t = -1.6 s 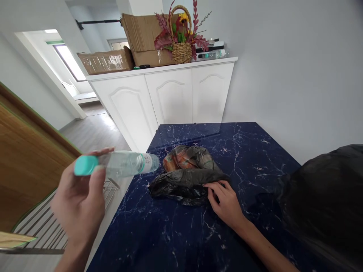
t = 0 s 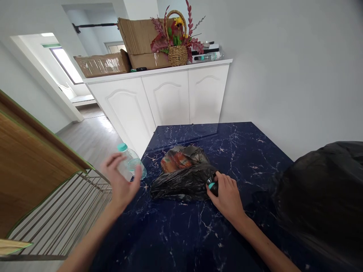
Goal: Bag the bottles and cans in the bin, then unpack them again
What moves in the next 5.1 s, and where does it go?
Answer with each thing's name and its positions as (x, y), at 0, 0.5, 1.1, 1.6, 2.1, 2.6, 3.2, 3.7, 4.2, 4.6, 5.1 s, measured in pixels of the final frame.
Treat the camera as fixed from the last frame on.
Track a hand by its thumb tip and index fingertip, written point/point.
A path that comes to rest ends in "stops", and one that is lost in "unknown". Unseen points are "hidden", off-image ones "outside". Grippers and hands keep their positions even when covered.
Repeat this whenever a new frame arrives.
clear plastic bottle with teal cap: (212, 184) (205, 186) (192, 184) (116, 188) (120, 181) stops
orange soda can: hidden hidden hidden hidden hidden hidden hidden (168, 172) (170, 175) (171, 178) (131, 216)
left hand: (140, 165)/(130, 157) (194, 190)/(203, 180) (187, 192)/(191, 183) (107, 180)/(103, 174) (113, 171)/(106, 168) (118, 181)/(97, 173) (180, 199)/(185, 181) (174, 180)/(175, 174) (173, 177)/(173, 173) (173, 183)/(171, 167) (132, 228)/(129, 202)
right hand: (209, 185)/(211, 174) (208, 189)/(205, 176) (208, 188)/(203, 175) (207, 189)/(202, 179) (207, 188)/(202, 180) (201, 195)/(196, 186) (199, 195)/(192, 180) (198, 194)/(195, 176) stops

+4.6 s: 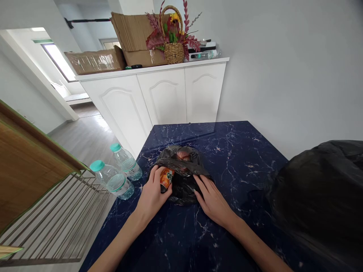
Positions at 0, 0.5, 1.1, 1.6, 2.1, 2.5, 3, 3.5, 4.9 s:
orange soda can: (166, 179) (124, 220) (103, 222) (109, 215) (106, 214) stops
orange soda can: (184, 154) (184, 154) (184, 154) (184, 154) (184, 154) (184, 154) (186, 165) (176, 188) (84, 250)
black plastic bag: (180, 175) (176, 178) (177, 178) (177, 177) (177, 177) (177, 176) (178, 170) (179, 167) (177, 177)
left hand: (169, 184)/(166, 168) (124, 232)/(122, 205) (106, 215)/(93, 199) (112, 201)/(100, 189) (100, 216)/(82, 199) (176, 205)/(184, 190) (190, 174)/(195, 166) (178, 196)/(174, 180) (75, 270)/(57, 265)
right hand: (195, 192)/(192, 175) (196, 193)/(193, 175) (195, 195)/(193, 176) (196, 193)/(192, 178) (196, 194)/(192, 177) (199, 192)/(196, 173) (199, 188)/(198, 169) (200, 188)/(198, 171) (202, 189)/(200, 174)

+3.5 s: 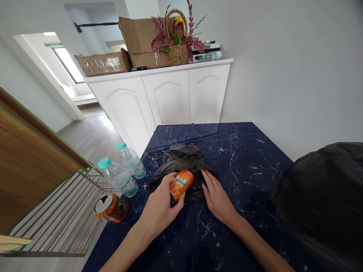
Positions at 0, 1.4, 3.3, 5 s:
orange soda can: (180, 186) (94, 240) stops
black plastic bag: (183, 166) (180, 176) (197, 238) (201, 225)
left hand: (181, 194)/(178, 179) (85, 259)/(69, 253) (170, 260)/(182, 244) (160, 238)/(171, 215)
right hand: (203, 187)/(201, 170) (205, 189)/(204, 174) (257, 254)/(241, 221) (251, 240)/(240, 226)

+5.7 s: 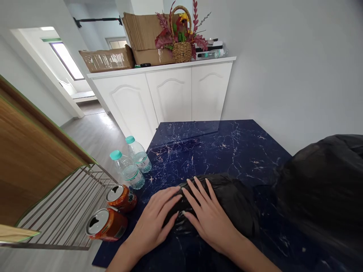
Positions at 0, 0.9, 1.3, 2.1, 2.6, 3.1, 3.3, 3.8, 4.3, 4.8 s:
black plastic bag: (213, 206) (205, 198) (206, 211) (207, 202) (210, 200) (201, 200) (203, 203) (203, 202) (205, 204) (218, 206)
left hand: (174, 211)/(181, 194) (168, 228)/(173, 209) (170, 257)/(169, 235) (205, 240)/(210, 207) (194, 223)/(196, 205) (193, 192)/(193, 180) (201, 199)/(209, 188) (202, 205)/(207, 185) (204, 198)/(206, 187) (216, 199)/(211, 191)
right hand: (185, 212)/(181, 189) (197, 210)/(191, 191) (182, 240)/(170, 218) (206, 229)/(206, 197) (222, 224)/(209, 211) (213, 211)/(204, 194) (207, 207)/(201, 190) (208, 208)/(202, 189) (211, 211)/(206, 191) (266, 237)/(261, 210)

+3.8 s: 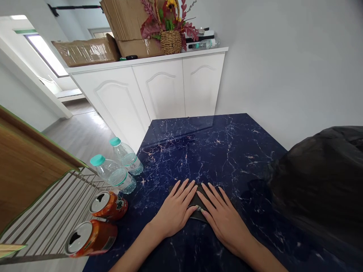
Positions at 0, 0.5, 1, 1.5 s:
black plastic bag: (197, 206) (199, 207) (213, 209) (209, 202)
left hand: (197, 208)/(201, 187) (198, 202)/(200, 188) (211, 201)/(205, 193) (229, 178)/(218, 167)
right hand: (203, 211)/(196, 192) (206, 214)/(200, 193) (262, 237)/(257, 210) (273, 232)/(263, 213)

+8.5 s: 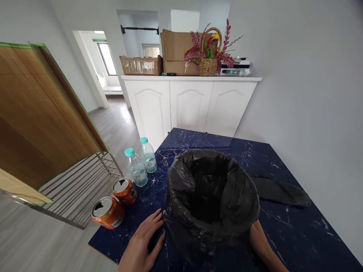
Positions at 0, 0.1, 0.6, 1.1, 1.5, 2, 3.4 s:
clear plastic bottle with teal cap: (149, 156) (149, 156) (149, 156) (148, 157) (171, 117) (206, 174) hidden
left hand: (164, 235)/(167, 221) (163, 235)/(167, 221) (147, 200)/(150, 193) (151, 142)/(151, 139) (158, 106)/(140, 75) (220, 172)/(219, 152) (138, 156)/(136, 149)
right hand: (243, 209)/(229, 203) (241, 204)/(228, 202) (237, 206)/(226, 206) (235, 207)/(232, 221) (234, 207)/(230, 219) (234, 207)/(228, 218) (232, 206)/(226, 218)

